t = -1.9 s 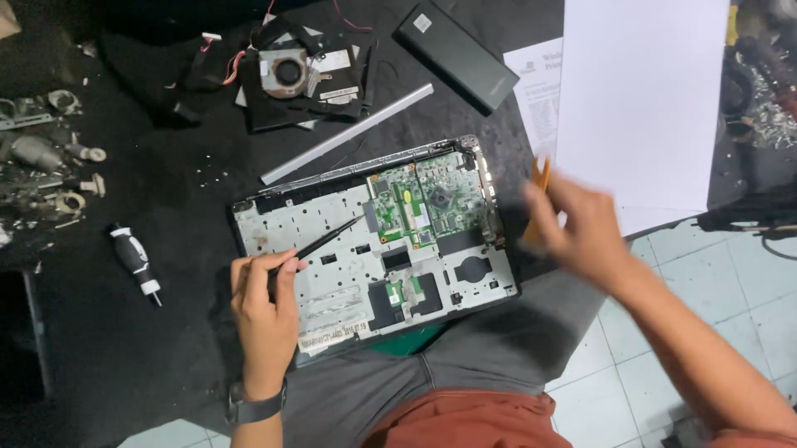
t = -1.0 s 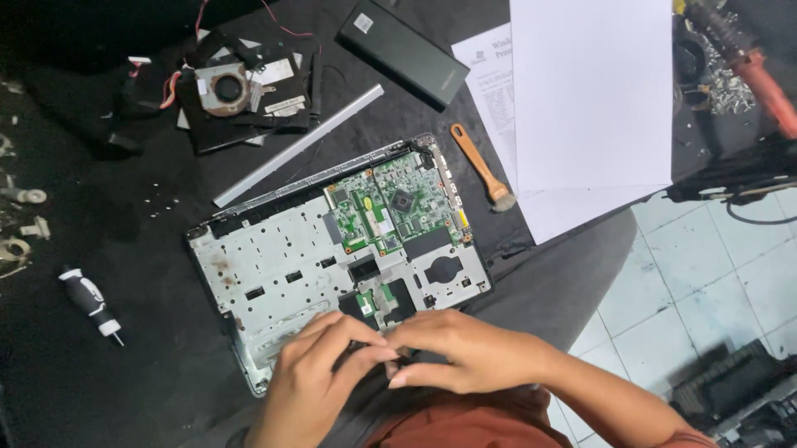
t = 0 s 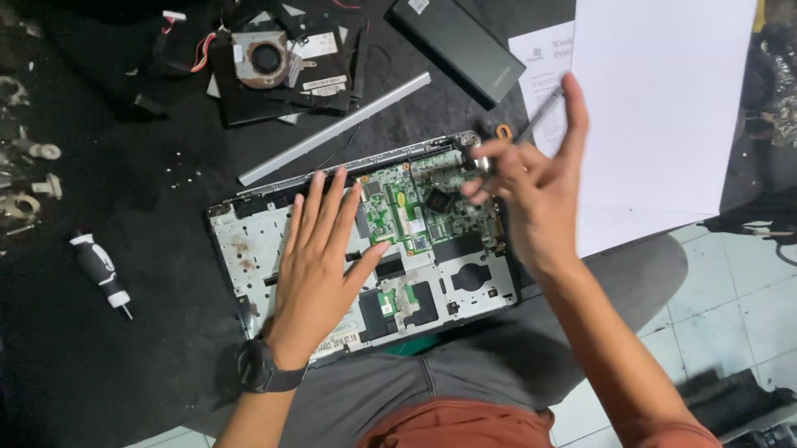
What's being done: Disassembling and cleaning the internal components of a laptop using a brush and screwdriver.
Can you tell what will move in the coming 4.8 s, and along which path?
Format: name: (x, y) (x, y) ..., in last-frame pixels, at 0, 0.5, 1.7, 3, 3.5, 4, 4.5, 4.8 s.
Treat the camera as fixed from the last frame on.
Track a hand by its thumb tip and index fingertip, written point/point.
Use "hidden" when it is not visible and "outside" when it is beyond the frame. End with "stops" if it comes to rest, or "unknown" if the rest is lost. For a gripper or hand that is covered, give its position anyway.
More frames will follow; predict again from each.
thin black precision screwdriver: (526, 132) (382, 141) (361, 169) (358, 172) (371, 158) (371, 157) (378, 147) (376, 156)
right hand: (498, 152)/(576, 81) (361, 160)/(393, 111) (364, 171)/(368, 147) (353, 181)/(361, 150) (362, 169)/(378, 134) (362, 169)/(373, 135) (364, 165)/(384, 122) (360, 167)/(378, 133)

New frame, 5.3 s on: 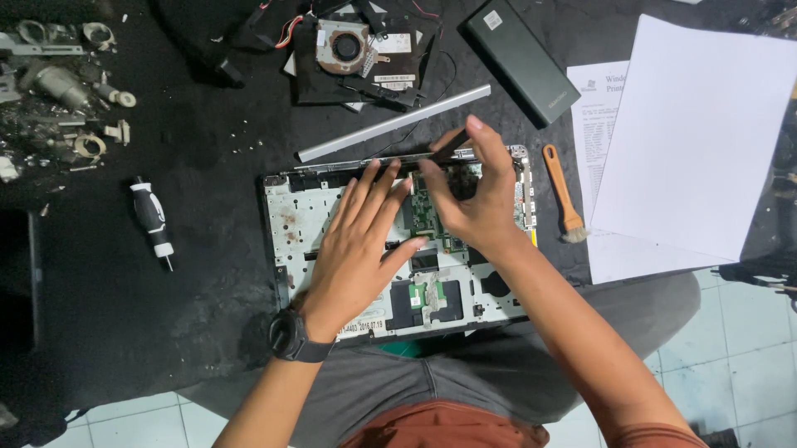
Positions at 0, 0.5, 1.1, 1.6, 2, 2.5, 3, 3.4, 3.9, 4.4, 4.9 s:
thin black precision screwdriver: (451, 147) (452, 149) (449, 145) (450, 148) (444, 152) (452, 140) (479, 136) (485, 142) (475, 146) (471, 147) (507, 143)
left hand: (425, 242)/(409, 178) (424, 242)/(409, 177) (424, 241)/(409, 178) (425, 242)/(410, 178) (424, 242)/(409, 178) (424, 240)/(410, 178) (423, 238)/(409, 181) (409, 212)/(401, 188) (279, 155)/(271, 154) (245, 145)/(233, 138) (310, 179)/(310, 170)
right hand: (424, 159)/(466, 124) (426, 162)/(468, 127) (430, 160)/(469, 120) (423, 162)/(469, 124) (418, 164)/(463, 125) (426, 156)/(474, 114) (444, 148)/(518, 104) (452, 160)/(539, 102) (447, 160)/(522, 104) (444, 160)/(516, 100) (485, 148)/(576, 110)

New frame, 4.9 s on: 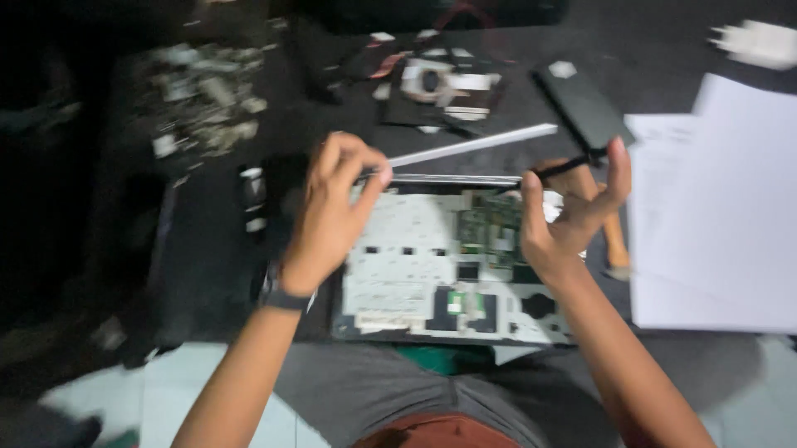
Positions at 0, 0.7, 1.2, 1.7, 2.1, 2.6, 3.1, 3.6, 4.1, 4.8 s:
thin black precision screwdriver: (555, 169) (679, 285) (657, 173) (645, 169) (615, 180) (633, 176) (630, 176) (639, 176) stops
left hand: (382, 179)/(383, 172) (495, 257)/(504, 202) (494, 256)/(501, 204) stops
right hand: (535, 172)/(622, 144) (656, 280)/(754, 286) (618, 177)/(704, 159) (611, 174)/(690, 152) (589, 189)/(650, 169) (598, 187)/(674, 159) (602, 185)/(669, 161) (609, 183)/(680, 162) (610, 182)/(683, 160) (603, 181)/(681, 159)

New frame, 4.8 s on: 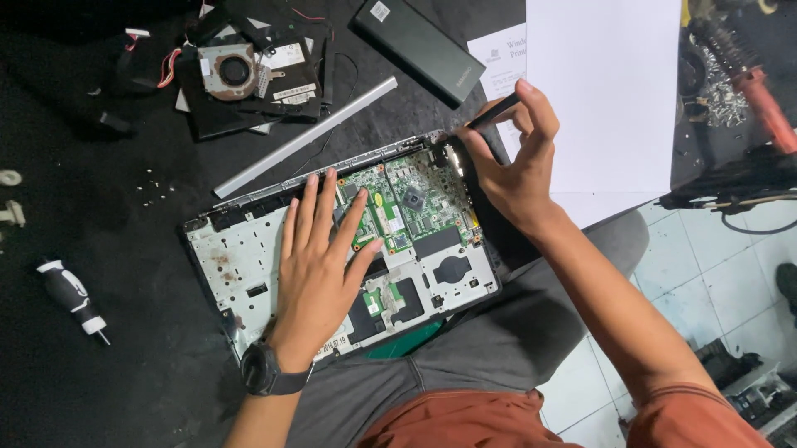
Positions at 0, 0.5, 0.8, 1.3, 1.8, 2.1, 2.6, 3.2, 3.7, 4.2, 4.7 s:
thin black precision screwdriver: (489, 115) (488, 118) (492, 113) (494, 116) (522, 116) (511, 200) (478, 231) (570, 252) (571, 207) (541, 165) (543, 159)
left hand: (381, 244)/(368, 190) (380, 244)/(368, 190) (380, 244)/(368, 190) (381, 244)/(368, 191) (376, 244)/(365, 193) (357, 261)/(360, 234) (248, 255)/(256, 243) (128, 204)/(124, 190) (277, 252)/(275, 222) (364, 248)/(360, 194) (370, 254)/(360, 186)
right hand: (463, 127)/(520, 87) (464, 129)/(517, 98) (473, 126)/(522, 89) (477, 128)/(529, 90) (492, 124)/(575, 88) (482, 196)/(598, 159) (475, 213)/(580, 191) (564, 236)/(630, 222) (569, 185)/(608, 163) (531, 178)/(556, 136) (531, 173)/(538, 148)

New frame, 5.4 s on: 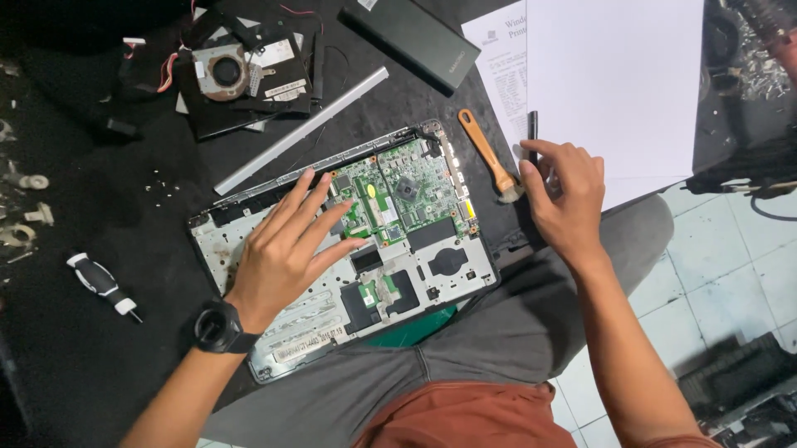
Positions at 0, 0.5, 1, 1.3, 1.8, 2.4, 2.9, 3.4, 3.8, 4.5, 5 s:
small brush with orange handle: (489, 157) (489, 157) (489, 157) (489, 157) (481, 147) (518, 182) (451, 152) (357, 282) hidden hidden (430, 313)
thin black precision screwdriver: (533, 149) (519, 160) stops
green laptop motherboard: (401, 193) (401, 193) (399, 195) (399, 190) (398, 141) (391, 133) (398, 124) (387, 113) (380, 113) (375, 114) (394, 130)
left hand: (358, 242)/(348, 205) (363, 239)/(345, 197) (362, 243)/(336, 183) (351, 241)/(344, 191) (321, 168)/(326, 158) (311, 159)/(316, 156) (310, 163)/(313, 152) (303, 157)/(304, 147) (302, 157)/(305, 151) (309, 156)/(310, 153) (323, 171)/(325, 160)
right hand: (524, 161)/(522, 151) (498, 202)/(501, 188) (452, 238)/(473, 221) (461, 222)/(490, 192) (480, 156)/(509, 152) (502, 180)/(505, 181) (440, 174)/(439, 179) (374, 261)/(374, 267) (373, 216)/(368, 232) (458, 203)/(454, 209) (461, 315)/(460, 321)

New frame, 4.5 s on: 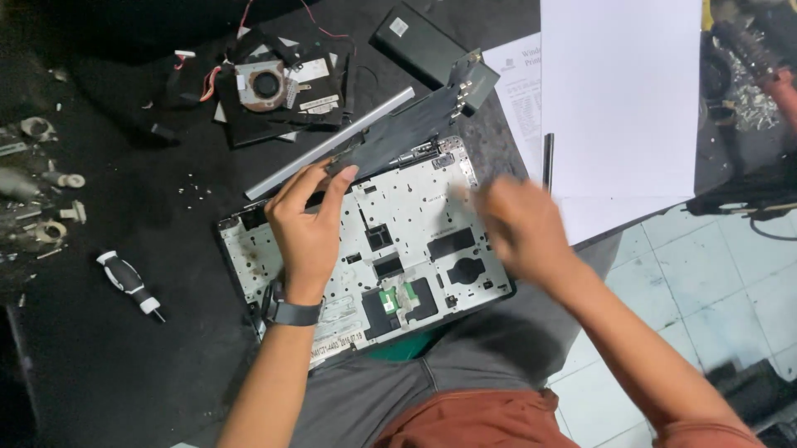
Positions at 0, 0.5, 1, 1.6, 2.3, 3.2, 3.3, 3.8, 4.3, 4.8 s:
small brush with orange handle: hidden (456, 316) (616, 260) (467, 188) (418, 171) (436, 222) (420, 238) (454, 214) (464, 237) (487, 230)
green laptop motherboard: (405, 128) (423, 143) (433, 193) (415, 196) (415, 199) (411, 195) (412, 194) (413, 196) (413, 195) (412, 204)
left hand: (348, 163)/(347, 161) (358, 179)/(362, 168) (362, 220)/(386, 197) (365, 216)/(346, 181) (340, 205)/(345, 174) (342, 208)/(345, 177) (342, 207)/(345, 176) (343, 208)/(346, 177) (343, 207)/(347, 177) (351, 205)/(344, 186)
right hand: (480, 214)/(476, 220) (487, 319)/(485, 325) (604, 253)/(586, 253) (451, 195)/(448, 199) (398, 174)/(392, 173) (424, 225)/(418, 228) (412, 235)/(407, 238) (438, 216)/(432, 222) (444, 244)/(444, 256) (469, 235)/(469, 213)

